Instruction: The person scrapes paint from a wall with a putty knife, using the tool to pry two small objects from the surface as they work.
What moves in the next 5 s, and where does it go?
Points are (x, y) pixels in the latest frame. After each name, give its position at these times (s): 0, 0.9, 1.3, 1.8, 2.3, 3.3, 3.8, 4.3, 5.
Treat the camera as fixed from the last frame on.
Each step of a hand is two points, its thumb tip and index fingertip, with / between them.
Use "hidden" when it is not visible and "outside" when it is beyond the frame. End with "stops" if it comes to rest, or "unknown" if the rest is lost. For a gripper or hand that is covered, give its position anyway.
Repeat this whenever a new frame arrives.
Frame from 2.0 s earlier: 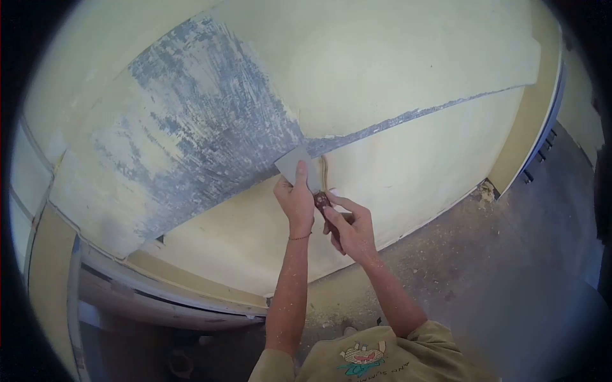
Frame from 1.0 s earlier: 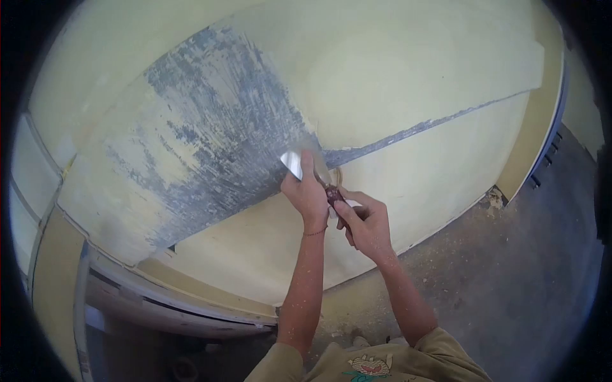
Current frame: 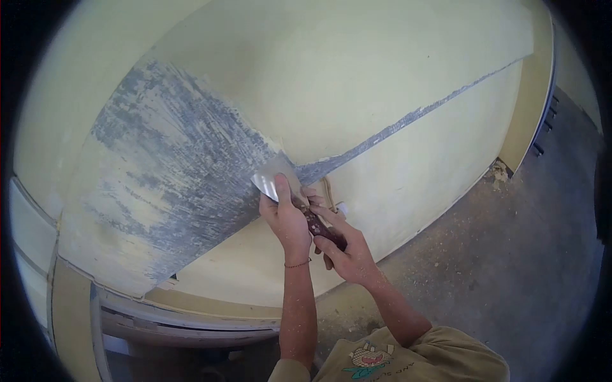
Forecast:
metal putty knife with dark red handle: (296, 202) (314, 203) (317, 207) (317, 205) (314, 202) (305, 193) (304, 190) (318, 209) (324, 206)
left hand: (278, 174)/(291, 178) (299, 183)/(315, 193) (296, 181)/(307, 190) (296, 175)/(306, 181) (294, 179)/(304, 187) (281, 166)/(291, 173) (280, 162)/(291, 171) (293, 181)/(303, 186) (306, 182)/(313, 186)
right hand: (318, 242)/(314, 213) (335, 235)/(328, 216) (336, 240)/(333, 219) (334, 236)/(330, 214) (335, 231)/(329, 210) (326, 225)/(320, 203) (326, 221)/(320, 197) (334, 235)/(331, 214) (341, 235)/(338, 215)

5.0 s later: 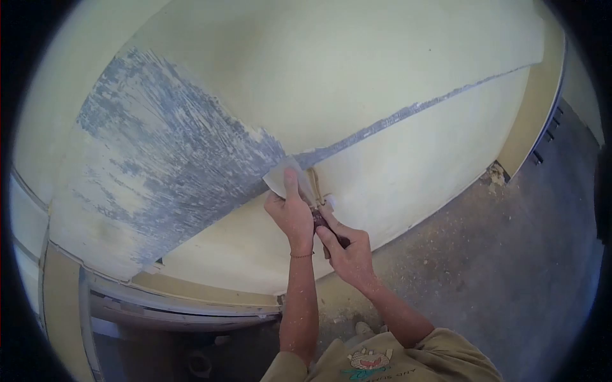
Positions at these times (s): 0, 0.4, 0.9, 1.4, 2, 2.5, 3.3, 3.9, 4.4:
metal putty knife with dark red handle: (307, 200) (307, 196) (305, 193) (301, 191) (307, 195) (314, 197) (319, 204) (308, 189) (309, 185)
left hand: (289, 173)/(297, 177) (289, 163)/(295, 169) (284, 164)/(294, 174) (277, 162)/(286, 165) (283, 164)/(294, 177) (296, 167)/(304, 177) (296, 169)/(308, 177) (287, 156)/(289, 161) (286, 147)/(298, 161)
right hand: (322, 230)/(321, 209) (321, 227)/(321, 205) (319, 224)/(318, 203) (319, 219)/(317, 197) (324, 221)/(323, 200) (330, 227)/(327, 208) (334, 228)/(332, 208) (326, 217)/(323, 194) (325, 217)/(322, 197)

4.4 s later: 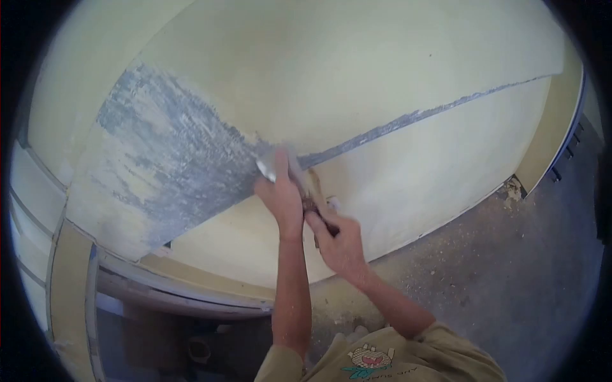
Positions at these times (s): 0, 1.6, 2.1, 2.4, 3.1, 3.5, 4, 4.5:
metal putty knife with dark red handle: (299, 187) (444, 356) (360, 302) (334, 223) (290, 181) (298, 192) (286, 198) (283, 203)
left hand: (279, 151)/(291, 164) (337, 369)/(336, 368) (360, 317)/(358, 313) (364, 208)/(351, 224) (307, 190)/(297, 191) (316, 207)/(303, 204) (308, 217)/(296, 214) (301, 222)/(291, 218)
right hand: (312, 219)/(312, 200) (442, 360)/(448, 363) (391, 320)/(392, 303) (373, 242)/(370, 225) (330, 203)/(332, 203) (330, 220)/(333, 225) (308, 230)/(318, 238) (299, 231)/(307, 240)

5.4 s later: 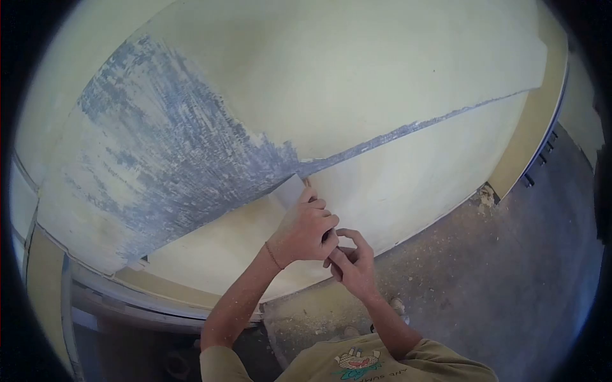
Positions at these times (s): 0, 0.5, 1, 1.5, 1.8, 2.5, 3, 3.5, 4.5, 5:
metal putty knife with dark red handle: (314, 220) (317, 211) (317, 214) (318, 212) (310, 199) (313, 202) (318, 210) (329, 212) (325, 206) (324, 206)
left hand: (331, 235)/(328, 228) (332, 231)/(318, 229) (331, 229)/(319, 223) (332, 224)/(319, 219) (329, 221)/(314, 216) (328, 216)/(315, 211) (336, 227)/(322, 223) (347, 228)/(334, 224) (342, 223)/(329, 217) (336, 212)/(325, 210)
right hand: (331, 247)/(331, 239) (334, 238)/(338, 246) (332, 236)/(337, 246) (333, 238)/(338, 247) (330, 230)/(336, 240) (331, 232)/(338, 241) (335, 238)/(340, 247) (342, 237)/(348, 248) (337, 234)/(342, 243) (339, 232)/(345, 242)

